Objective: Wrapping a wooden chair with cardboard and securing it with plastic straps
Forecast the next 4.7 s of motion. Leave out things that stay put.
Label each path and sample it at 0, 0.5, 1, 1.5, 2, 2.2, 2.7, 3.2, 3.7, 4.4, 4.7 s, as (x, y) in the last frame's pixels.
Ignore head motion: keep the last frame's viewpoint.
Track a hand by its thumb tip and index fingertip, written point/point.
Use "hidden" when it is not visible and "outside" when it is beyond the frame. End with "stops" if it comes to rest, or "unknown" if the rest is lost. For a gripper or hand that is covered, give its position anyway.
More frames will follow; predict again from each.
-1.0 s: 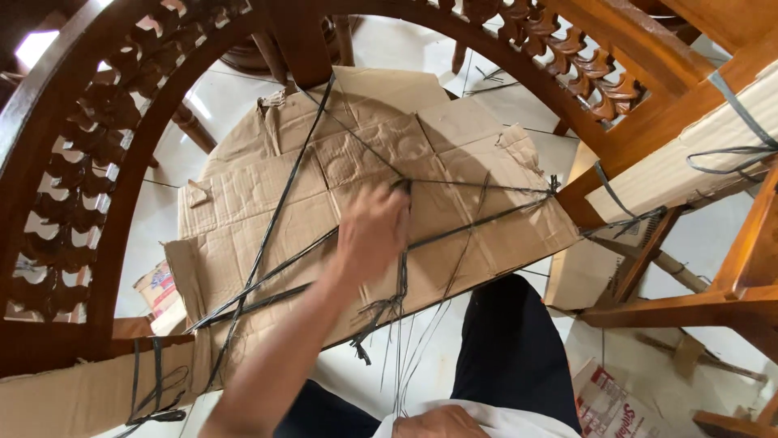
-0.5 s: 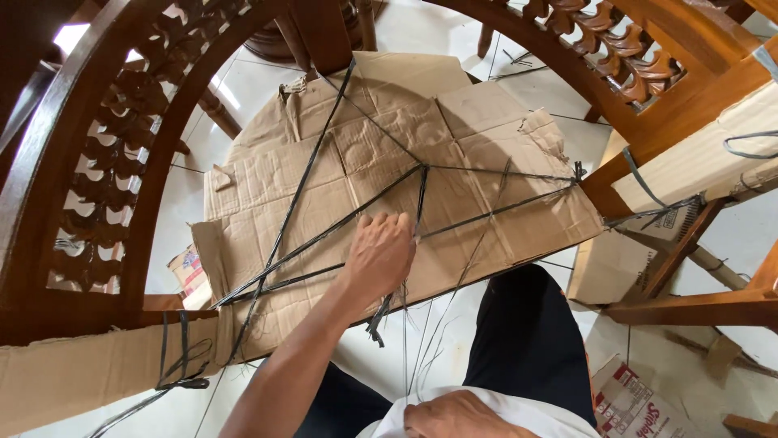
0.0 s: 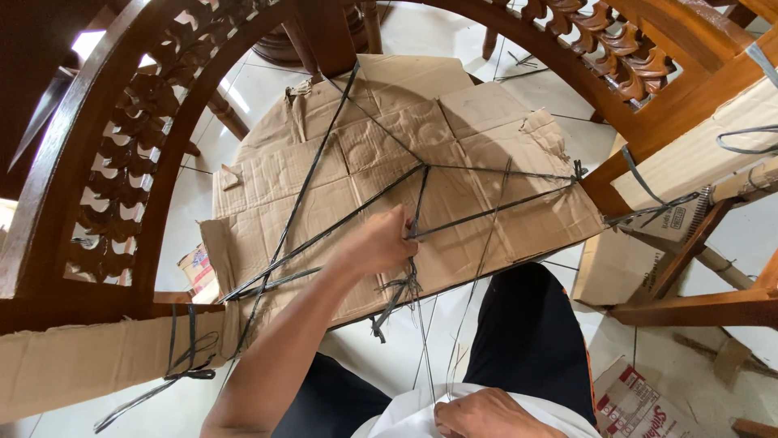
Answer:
black plastic strap with frayed end: (415, 227) (419, 226) (431, 225) (420, 216) (393, 188) (390, 190) (426, 189) (426, 234) (429, 217) (425, 213) (398, 203)
left hand: (415, 249)/(405, 240) (426, 235)/(418, 249) (425, 235)/(421, 226) (410, 208)/(393, 203) (397, 192)/(371, 171) (401, 198)/(368, 172) (299, 182)/(292, 164) (429, 235)/(414, 219) (414, 218)/(413, 212) (418, 227)/(411, 204) (400, 211)/(383, 195)
right hand: (451, 430)/(459, 429) (474, 342)/(472, 314) (484, 298)/(479, 284) (467, 233)/(454, 212) (408, 214)/(374, 165) (399, 206)/(400, 214) (418, 180)/(410, 190) (440, 332)/(425, 329) (438, 311)/(441, 292) (432, 213)/(413, 196) (409, 204)/(413, 205)

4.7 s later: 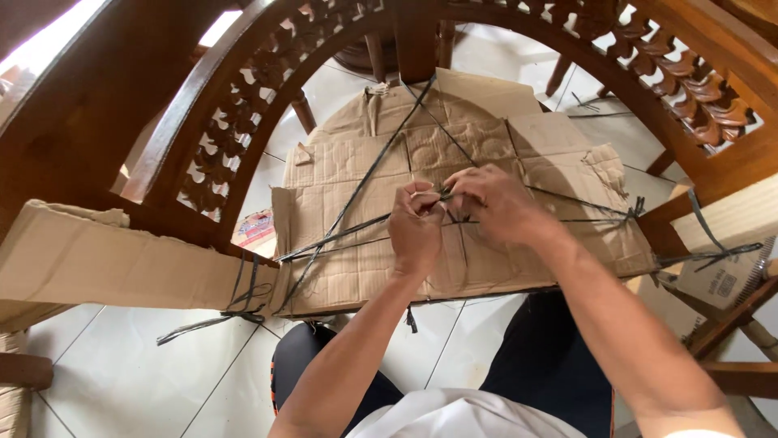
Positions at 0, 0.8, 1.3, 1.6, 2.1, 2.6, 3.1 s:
black plastic strap with frayed end: (445, 197) (462, 189) (477, 193) (478, 198) (477, 202) (466, 198) (472, 203)
left hand: (444, 206)/(430, 188) (448, 194)/(443, 176) (460, 195)/(455, 202) (459, 190)/(459, 198) (459, 222)/(466, 208) (461, 211)/(462, 196) (466, 225)/(452, 206)
right hand: (456, 199)/(459, 201) (439, 153)/(444, 165) (486, 145)/(486, 145) (469, 202)/(478, 193) (473, 225)/(484, 235) (455, 176)/(463, 175) (556, 179)/(561, 168)

